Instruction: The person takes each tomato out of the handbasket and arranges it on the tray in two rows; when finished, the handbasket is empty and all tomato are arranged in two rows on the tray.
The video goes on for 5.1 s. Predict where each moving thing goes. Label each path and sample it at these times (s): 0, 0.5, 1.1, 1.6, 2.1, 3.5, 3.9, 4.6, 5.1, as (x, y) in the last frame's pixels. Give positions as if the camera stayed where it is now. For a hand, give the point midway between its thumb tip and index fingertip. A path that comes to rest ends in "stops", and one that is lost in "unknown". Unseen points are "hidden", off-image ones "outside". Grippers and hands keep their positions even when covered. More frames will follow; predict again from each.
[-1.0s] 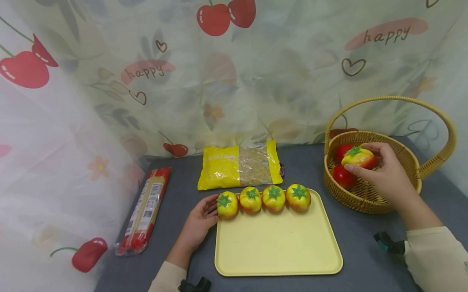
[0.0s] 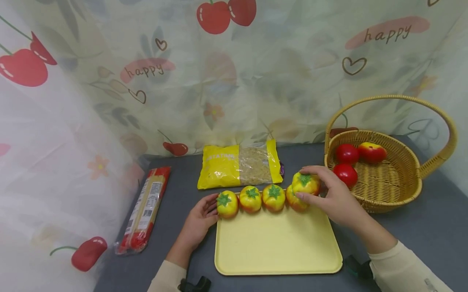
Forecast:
red and yellow tomato: (306, 185) (273, 204) (243, 231) (233, 232) (229, 228) stops
right hand: (297, 182) (265, 203) (236, 229) (227, 230) (227, 224) (272, 188) (300, 172) (346, 147) (363, 144)

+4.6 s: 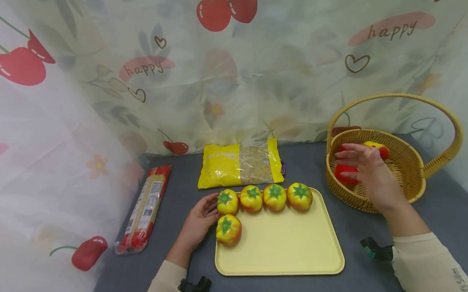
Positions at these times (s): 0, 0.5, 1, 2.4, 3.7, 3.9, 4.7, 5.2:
red and yellow tomato: (346, 174) (346, 174) (346, 174) (355, 163) (301, 185) (292, 194) (264, 222) (257, 230)
right hand: (349, 147) (365, 143) (354, 149) (346, 159) (296, 180) (285, 189) (258, 216) (250, 226)

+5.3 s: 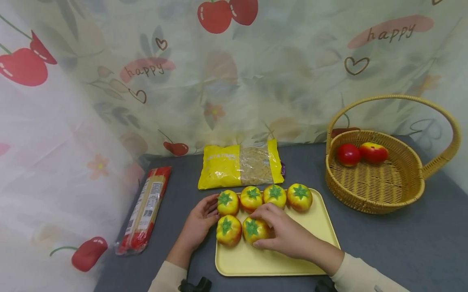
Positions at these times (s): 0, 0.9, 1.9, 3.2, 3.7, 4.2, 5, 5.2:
red and yellow tomato: (348, 154) (348, 154) (348, 154) (348, 154) (348, 154) (342, 157) (341, 164) (342, 160)
right hand: (250, 228) (252, 221) (280, 183) (359, 131) (355, 135) (344, 146) (332, 159) (335, 155)

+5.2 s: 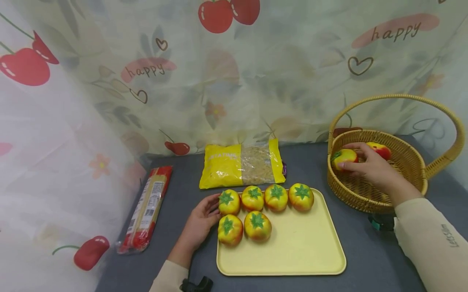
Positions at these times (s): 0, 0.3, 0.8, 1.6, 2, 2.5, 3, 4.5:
red and yellow tomato: (344, 161) (345, 156) (346, 155) (324, 175) (308, 197) (296, 215) (288, 225) (285, 224)
right hand: (337, 155) (339, 152) (340, 151) (318, 173) (303, 193) (290, 210) (282, 221) (280, 220)

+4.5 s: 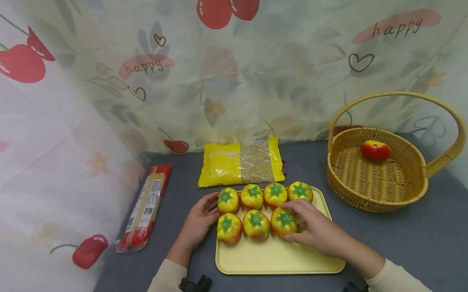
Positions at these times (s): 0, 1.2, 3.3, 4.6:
red and yellow tomato: (376, 150) (376, 150) (376, 150) (357, 140)
right hand: (280, 219) (328, 152) unknown

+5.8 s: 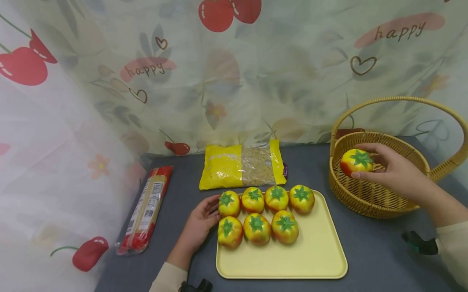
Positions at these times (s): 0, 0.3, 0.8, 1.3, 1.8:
red and yellow tomato: (356, 163) (350, 177) (331, 207) (321, 225) (316, 226)
right hand: (350, 160) (343, 174) (324, 203) (315, 220) (309, 221)

